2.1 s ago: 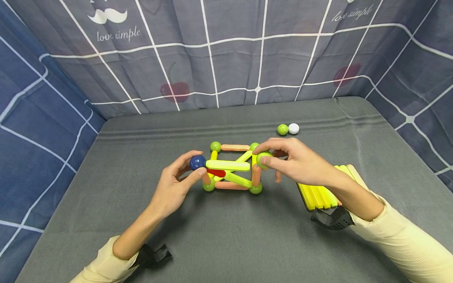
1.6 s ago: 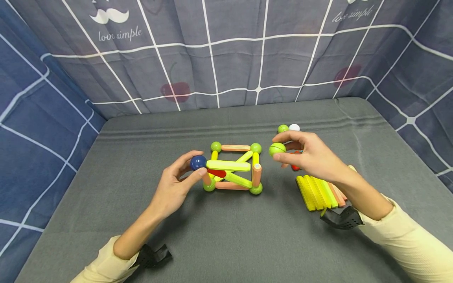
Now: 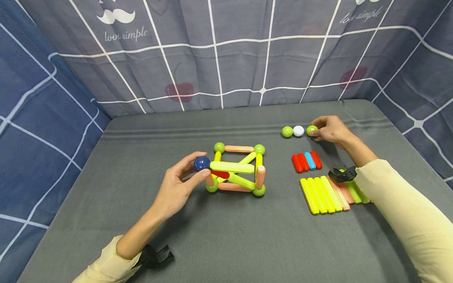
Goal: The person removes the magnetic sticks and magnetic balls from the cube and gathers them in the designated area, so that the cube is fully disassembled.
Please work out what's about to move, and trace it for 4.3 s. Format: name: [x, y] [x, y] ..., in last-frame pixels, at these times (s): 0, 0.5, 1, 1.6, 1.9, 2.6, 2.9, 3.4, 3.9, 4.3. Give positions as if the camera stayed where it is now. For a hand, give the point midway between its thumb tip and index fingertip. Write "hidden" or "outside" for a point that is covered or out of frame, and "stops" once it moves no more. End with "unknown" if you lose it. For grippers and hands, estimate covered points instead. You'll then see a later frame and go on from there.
long peach magnetic stick: [260, 178] [260, 178] [260, 178] [260, 176] [260, 176] [268, 172] [275, 174] [282, 179] [302, 182] [335, 179]
right hand: [310, 129] [310, 128] [292, 139] [258, 186] [257, 184] [265, 183] [270, 182] [275, 173] [295, 173] [327, 172]

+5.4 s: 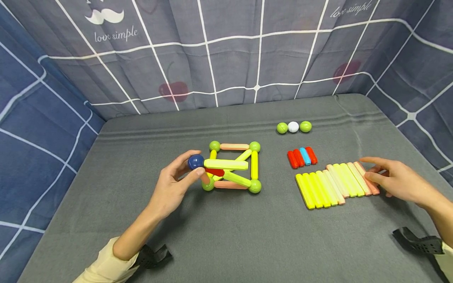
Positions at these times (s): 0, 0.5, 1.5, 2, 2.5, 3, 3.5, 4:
long lime green magnetic stick: [226, 164] [226, 164] [225, 165] [226, 168] [231, 170] [254, 176] [270, 175] [302, 169]
right hand: [363, 168] [363, 161] [235, 167] [229, 173] [233, 173] [252, 177] [265, 173] [297, 165]

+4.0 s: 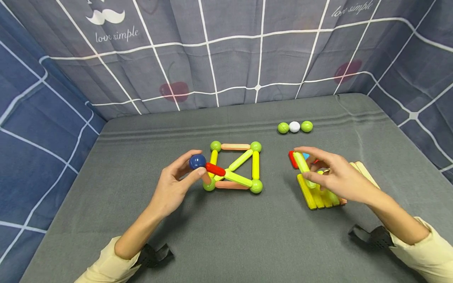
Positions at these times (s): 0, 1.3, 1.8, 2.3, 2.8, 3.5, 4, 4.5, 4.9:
long lime green magnetic stick: [304, 169] [376, 176] stops
short red magnetic stick: [216, 169] [216, 169] [216, 169] [216, 169] [216, 169] [214, 168] [214, 162] [221, 154] [224, 152]
right hand: [298, 164] [371, 166] [374, 165] [326, 153] [242, 170] [208, 171] [206, 164] [215, 154] [219, 151]

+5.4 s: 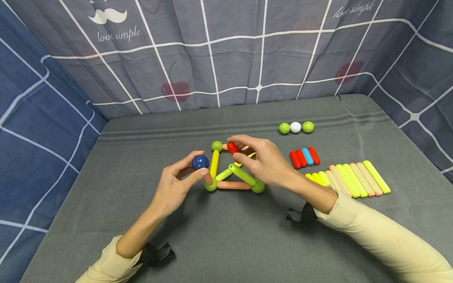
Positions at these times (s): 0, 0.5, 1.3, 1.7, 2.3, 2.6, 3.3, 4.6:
short red magnetic stick: [234, 149] [266, 148] [322, 150] [321, 154] stops
right hand: [228, 150] [263, 148] [317, 147] [318, 150] [319, 149] [303, 153] [243, 178] [248, 178]

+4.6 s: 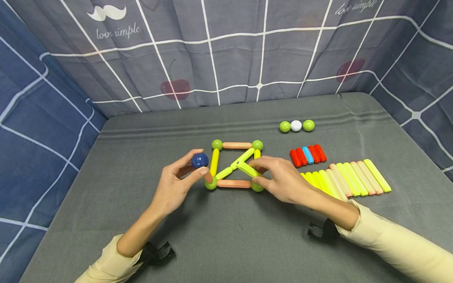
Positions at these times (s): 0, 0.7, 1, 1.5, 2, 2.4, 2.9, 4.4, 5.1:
long lime green magnetic stick: [249, 171] [256, 168] [260, 169] [276, 172] [325, 166] [369, 162] [387, 172] [381, 169] [381, 169]
left hand: [202, 161] [202, 161] [202, 161] [201, 161] [201, 161] [202, 160] [204, 162] [208, 171] [209, 171]
right hand: [248, 177] [256, 172] [258, 169] [270, 166] [319, 159] [365, 154] [389, 162] [277, 147] [199, 161]

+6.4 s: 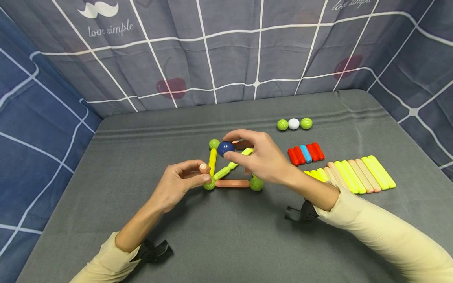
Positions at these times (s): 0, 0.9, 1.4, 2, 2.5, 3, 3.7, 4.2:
dark blue magnetic ball: [226, 149] [285, 133] [307, 127] [318, 123] [319, 120] [318, 122] stops
left hand: [207, 176] [208, 175] [211, 182] stops
right hand: [221, 151] [282, 132] [305, 127] [317, 119] [319, 117] [319, 119] [280, 125] [218, 161]

